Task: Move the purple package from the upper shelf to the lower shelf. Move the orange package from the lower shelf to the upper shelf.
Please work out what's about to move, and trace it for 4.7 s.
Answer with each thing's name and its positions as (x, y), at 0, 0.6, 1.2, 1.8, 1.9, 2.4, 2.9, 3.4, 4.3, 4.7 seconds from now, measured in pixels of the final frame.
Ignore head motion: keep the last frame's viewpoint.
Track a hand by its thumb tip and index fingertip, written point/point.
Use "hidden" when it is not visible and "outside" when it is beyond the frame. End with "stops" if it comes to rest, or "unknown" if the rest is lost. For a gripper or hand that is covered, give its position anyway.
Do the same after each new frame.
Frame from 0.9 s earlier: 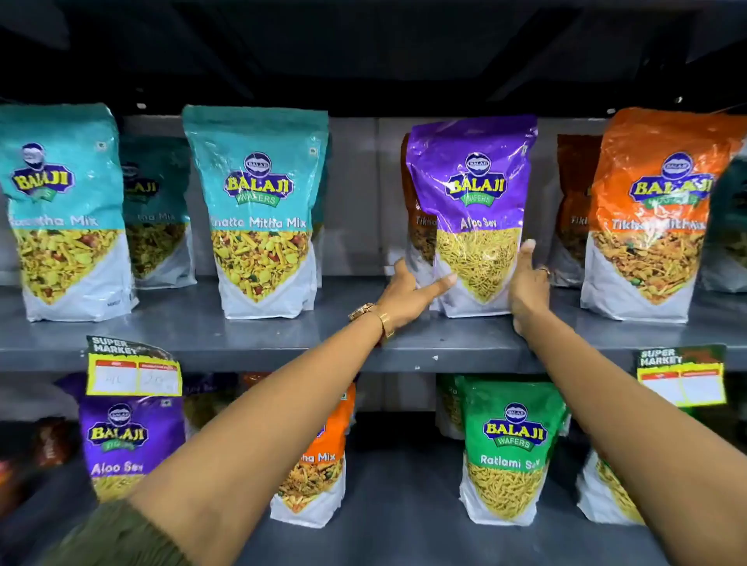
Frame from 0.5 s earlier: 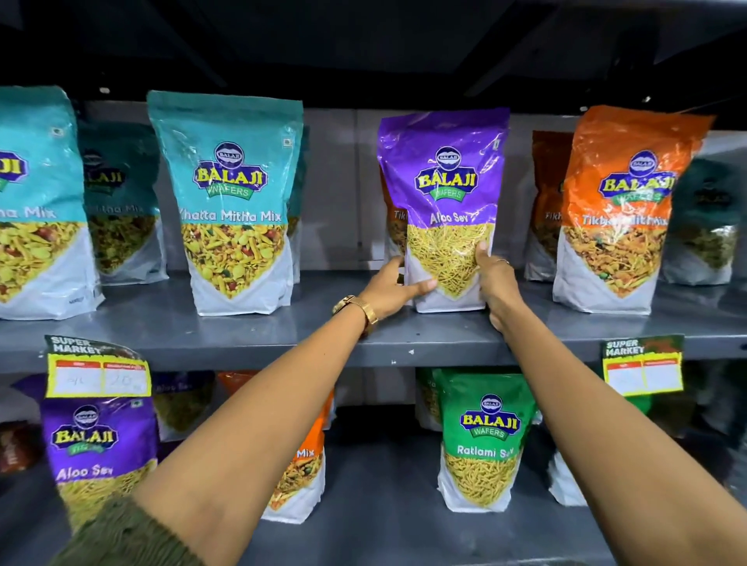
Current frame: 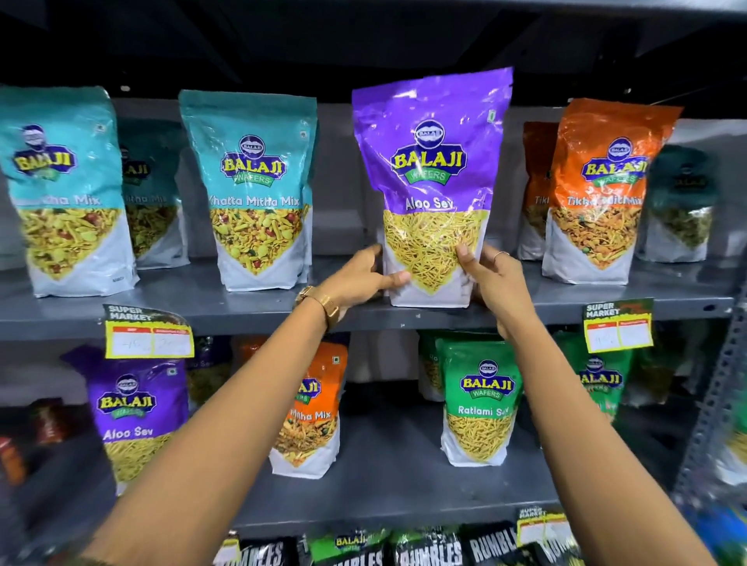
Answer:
purple Balaji Aloo Sev package: (430, 193) (420, 354) (401, 431) (392, 403) stops
orange Balaji Tikha Mitha Mix package: (308, 410) (308, 410) (308, 410) (308, 410) (308, 410) (297, 400) (281, 418) (266, 479) (409, 240) (434, 173)
left hand: (408, 282)/(398, 266) (383, 461)/(376, 411) (377, 501)/(370, 457) (374, 468)/(361, 440) (361, 479)/(349, 452) (284, 458)/(250, 443) (278, 475)/(259, 465) (266, 551)/(238, 530) (379, 350)/(364, 329) (417, 245)/(387, 243)
right hand: (456, 244)/(451, 262) (442, 440)/(441, 418) (412, 481)/(416, 463) (411, 454)/(423, 448) (417, 464)/(423, 465) (307, 460)/(340, 445) (310, 462)/(319, 445) (302, 526)/(306, 501) (469, 336)/(455, 324) (464, 238)/(456, 235)

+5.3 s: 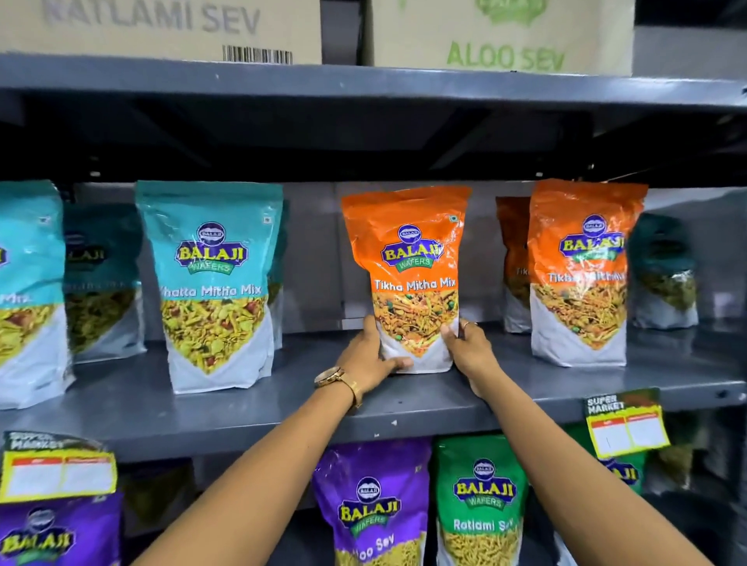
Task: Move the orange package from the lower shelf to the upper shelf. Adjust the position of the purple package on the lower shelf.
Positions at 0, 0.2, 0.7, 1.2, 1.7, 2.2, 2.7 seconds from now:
purple Balaji Aloo Sev package: (372, 522) (372, 522) (372, 522) (372, 522) (373, 523) (339, 515) (256, 516)
orange Balaji Tikha Mitha Mix package: (412, 280) (418, 279) (415, 277) (420, 342) stops
left hand: (412, 358)/(380, 331) (410, 367)/(387, 323) (406, 365)/(379, 320) (393, 362)/(367, 321) outside/(332, 552) outside outside
right hand: (440, 325)/(439, 330) (451, 326)/(451, 330) (450, 330)/(453, 325) (472, 395)/(472, 373) outside outside outside

